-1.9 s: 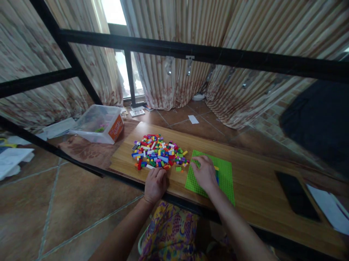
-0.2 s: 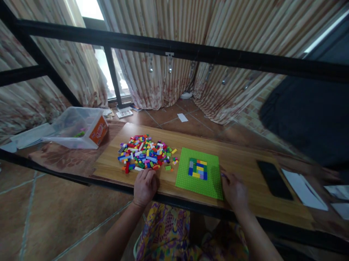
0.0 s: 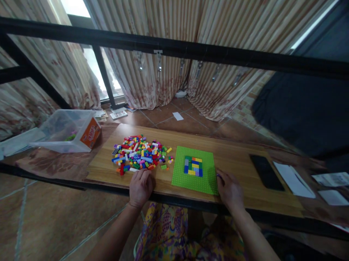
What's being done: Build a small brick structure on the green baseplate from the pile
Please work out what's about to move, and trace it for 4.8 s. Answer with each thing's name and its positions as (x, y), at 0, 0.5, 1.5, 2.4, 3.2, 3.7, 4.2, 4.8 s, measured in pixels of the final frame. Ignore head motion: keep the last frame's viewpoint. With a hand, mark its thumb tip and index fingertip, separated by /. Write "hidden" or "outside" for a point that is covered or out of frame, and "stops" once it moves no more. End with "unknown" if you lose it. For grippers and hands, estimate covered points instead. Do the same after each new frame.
small purple brick: hidden hidden (228, 179) (191, 165) (195, 166) hidden hidden hidden
right hand: (219, 178)/(216, 172) (228, 185)/(225, 179) (223, 178)/(224, 178) (191, 162)/(190, 161) (193, 157)/(194, 156) (189, 159)/(193, 157) (192, 157)/(192, 157) (199, 183)/(200, 164)

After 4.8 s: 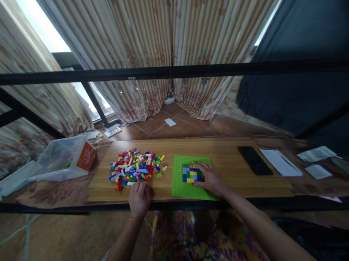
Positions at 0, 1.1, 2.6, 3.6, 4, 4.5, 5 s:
dark blue brick: hidden hidden (129, 175) (155, 184) stops
long light blue brick: hidden hidden (129, 178) (160, 188) (161, 188) (164, 190) (163, 183)
left hand: (145, 187)/(149, 186) (130, 191)/(130, 184) (123, 180)/(124, 178) (160, 186)/(163, 186) (161, 187)/(162, 189) (162, 189)/(164, 191) (162, 188)/(160, 192)
right hand: (194, 184)/(193, 166) (179, 168)/(184, 157) (180, 166)/(183, 158) (161, 179)/(163, 187) (162, 179)/(161, 187) (165, 180)/(165, 187) (160, 183)/(159, 191)

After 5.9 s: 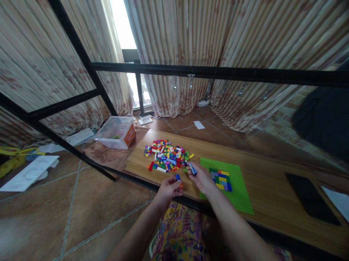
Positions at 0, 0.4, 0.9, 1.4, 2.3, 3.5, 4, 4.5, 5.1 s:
dark blue brick: (178, 178) (173, 175) (176, 172) (193, 179) (219, 171) (213, 171) stops
long light blue brick: (192, 168) (185, 160) stops
left hand: (184, 180)/(181, 182) (179, 177)/(176, 179) (180, 175)/(180, 175) (182, 174)/(181, 171) (196, 182)/(199, 175) (207, 180)/(208, 163) stops
right hand: (190, 162)/(186, 165) (184, 162)/(182, 159) (184, 168)/(181, 164) (193, 180)/(193, 180) (220, 174)/(219, 168) (215, 174)/(213, 169) stops

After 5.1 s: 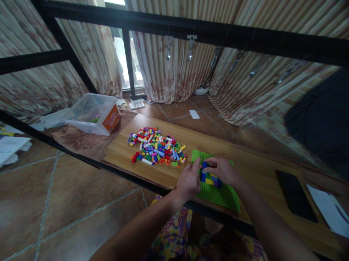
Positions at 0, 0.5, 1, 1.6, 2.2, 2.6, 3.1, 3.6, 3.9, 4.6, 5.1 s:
pale lavender-blue brick: hidden hidden hidden hidden hidden hidden hidden (127, 136) (125, 137) (213, 191) (223, 168)
left hand: (198, 177)/(201, 158) (197, 178)/(202, 159) (197, 177)/(206, 165) (199, 177)/(206, 166) (176, 181)/(184, 166) (131, 165)/(128, 153) (132, 151)/(132, 140) (131, 140)/(129, 134) (129, 140)/(128, 133) (210, 186)/(205, 187) (202, 170)/(203, 164)
right hand: (205, 169)/(203, 165) (205, 169)/(203, 162) (224, 178)/(223, 172) (218, 180)/(218, 171) (219, 182)/(218, 172) (218, 183)/(219, 172) (218, 184)/(219, 173) (218, 182)/(220, 172) (219, 181)/(220, 172) (214, 194)/(207, 182) (224, 170)/(220, 168)

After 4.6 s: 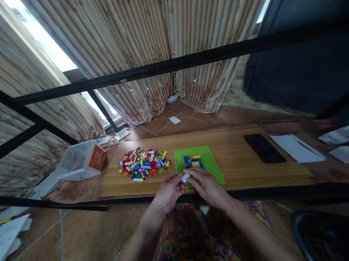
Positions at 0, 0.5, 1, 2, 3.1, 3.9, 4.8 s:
pale lavender-blue brick: (185, 178) (196, 156) (190, 157) stops
left hand: (184, 175)/(184, 177) (183, 166)/(183, 161) (183, 164)/(184, 155) (187, 167)/(188, 157) (178, 179)/(179, 171) (173, 180)/(176, 177) (173, 180)/(175, 175)
right hand: (189, 180)/(182, 173) (199, 157)/(197, 157) (192, 157)/(191, 158) (192, 158)/(191, 159) (196, 170)/(194, 166) (160, 163)/(158, 160) (160, 161)/(161, 160)

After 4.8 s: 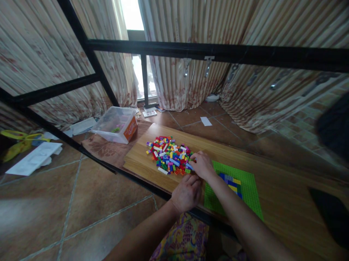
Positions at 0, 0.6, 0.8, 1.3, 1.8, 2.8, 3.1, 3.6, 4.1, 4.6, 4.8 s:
small light blue brick: hidden hidden (189, 159) (195, 161) (194, 174) (191, 184) (186, 177) (191, 181) (243, 180) (234, 178) (234, 178)
small blue brick: hidden hidden hidden (193, 157) (189, 172) hidden hidden hidden hidden hidden hidden
left hand: (201, 190)/(204, 186) (201, 191)/(202, 189) (201, 191)/(203, 188) (194, 182)/(197, 176) (196, 177)/(194, 173) (192, 182)/(192, 185) (187, 174)/(186, 176) (192, 178)/(191, 184) (181, 173)/(187, 166) (185, 172)/(189, 165) (190, 174)/(195, 166)
right hand: (191, 161)/(191, 161) (184, 159)/(181, 157) (190, 159)/(188, 158) (196, 162)/(193, 158) (197, 176)/(193, 172) (195, 184)/(192, 183) (198, 176)/(194, 175) (191, 183)/(186, 178) (244, 182)/(238, 177) (236, 180)/(230, 175) (235, 180)/(230, 175)

